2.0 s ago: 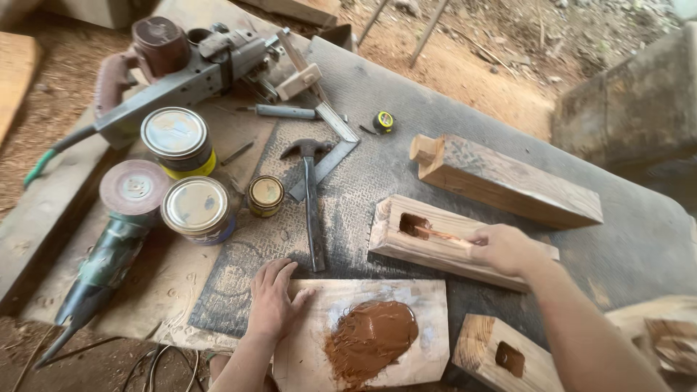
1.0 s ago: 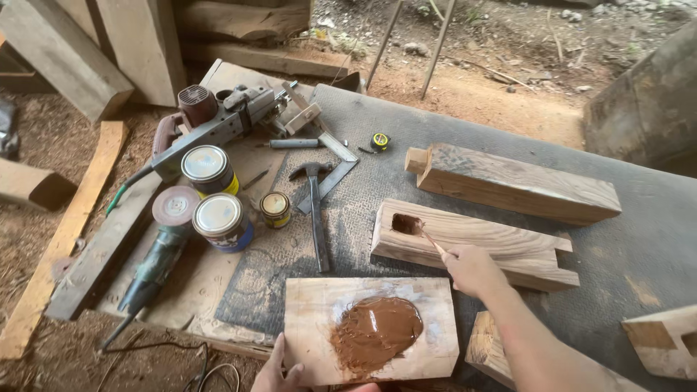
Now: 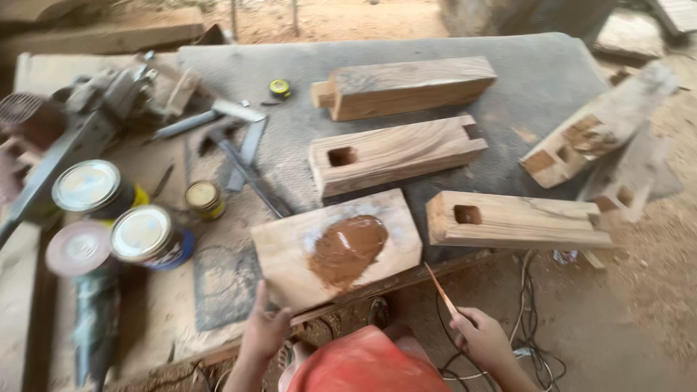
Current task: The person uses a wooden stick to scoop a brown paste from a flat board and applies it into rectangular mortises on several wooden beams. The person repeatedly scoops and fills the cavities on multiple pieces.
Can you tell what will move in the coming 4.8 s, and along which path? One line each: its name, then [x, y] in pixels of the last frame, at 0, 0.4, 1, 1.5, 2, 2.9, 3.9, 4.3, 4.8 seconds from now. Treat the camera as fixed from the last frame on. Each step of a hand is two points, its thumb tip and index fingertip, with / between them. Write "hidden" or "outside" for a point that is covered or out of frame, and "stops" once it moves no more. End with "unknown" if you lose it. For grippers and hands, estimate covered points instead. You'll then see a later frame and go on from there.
thin wooden stick: [442, 293] [465, 288] [491, 278] [487, 243] [499, 262] [490, 273] [392, 264] [358, 273] [344, 274]
left hand: [288, 314]/[257, 285] [273, 326]/[255, 316] [341, 381]/[316, 385] outside unknown
right hand: [458, 316]/[453, 313] [484, 310]/[474, 305] [512, 295]/[500, 291] [505, 259]/[494, 254] [515, 263]/[503, 261] [513, 281]/[500, 278] [412, 276]/[407, 270] [377, 289]/[372, 290] [361, 286]/[355, 286]

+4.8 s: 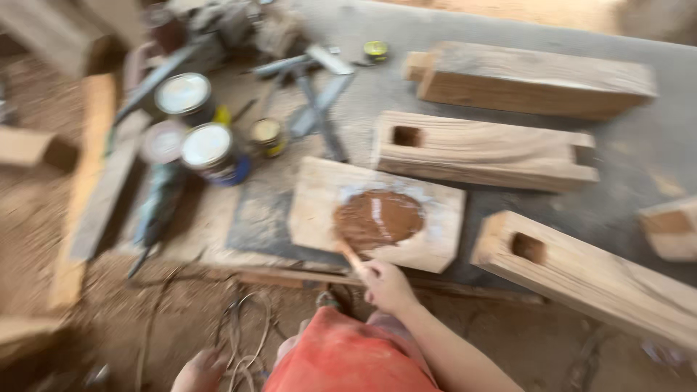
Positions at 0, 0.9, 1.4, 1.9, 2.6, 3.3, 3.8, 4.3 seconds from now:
thin wooden stick: [352, 256] [566, 255] [564, 236] [526, 257] [539, 242] [585, 281] [576, 297] [566, 313]
flat wooden board with brown paste: [377, 215] [377, 215] [377, 215] [377, 215] [377, 215] [377, 215] [377, 215] [358, 225]
left hand: [230, 349]/[219, 339] [330, 372]/[313, 367] outside outside outside outside/[344, 389] [296, 303]/[286, 292] [281, 233]/[261, 216]
right hand: [363, 273]/[360, 272] [603, 268]/[586, 250] [598, 239]/[584, 225] [559, 246]/[542, 250] [569, 242]/[564, 227] [603, 284]/[599, 275] unknown

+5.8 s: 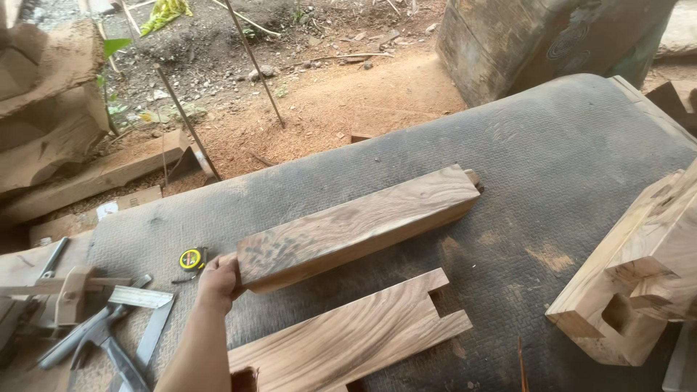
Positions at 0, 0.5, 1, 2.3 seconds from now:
thin wooden stick: hidden [435, 322] outside outside
wooden beam with tenon ends: [357, 230] [350, 305] [353, 335] [350, 301]
left hand: [237, 254]/[235, 252] outside/[218, 382] outside outside

